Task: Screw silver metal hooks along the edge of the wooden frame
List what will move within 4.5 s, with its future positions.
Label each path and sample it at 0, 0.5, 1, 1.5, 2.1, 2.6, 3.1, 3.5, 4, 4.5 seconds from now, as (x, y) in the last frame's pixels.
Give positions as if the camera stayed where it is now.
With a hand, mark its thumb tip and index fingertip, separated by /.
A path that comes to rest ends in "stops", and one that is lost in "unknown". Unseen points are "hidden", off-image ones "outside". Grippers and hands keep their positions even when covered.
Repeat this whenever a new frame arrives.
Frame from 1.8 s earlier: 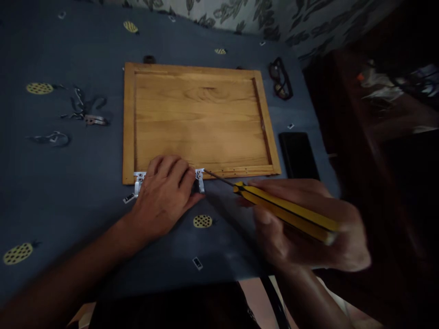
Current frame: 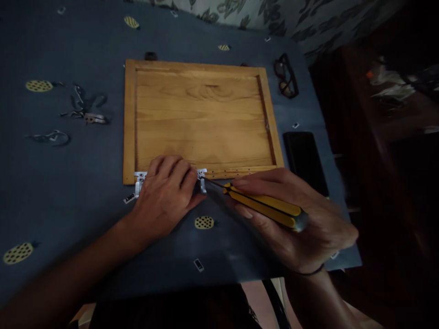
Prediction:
yellow and black screwdriver: (257, 203) (254, 203) (285, 193) (275, 193) (277, 191) (272, 189) (262, 189) (254, 195) (257, 199) (275, 192)
right hand: (229, 201)/(229, 189) (225, 199)/(226, 189) (256, 197)/(263, 175) (247, 192)/(257, 173) (247, 191)/(258, 172) (243, 189)/(254, 172) (235, 188)/(240, 177) (225, 187)/(232, 185) (227, 188)/(238, 193) (249, 186)/(263, 181)

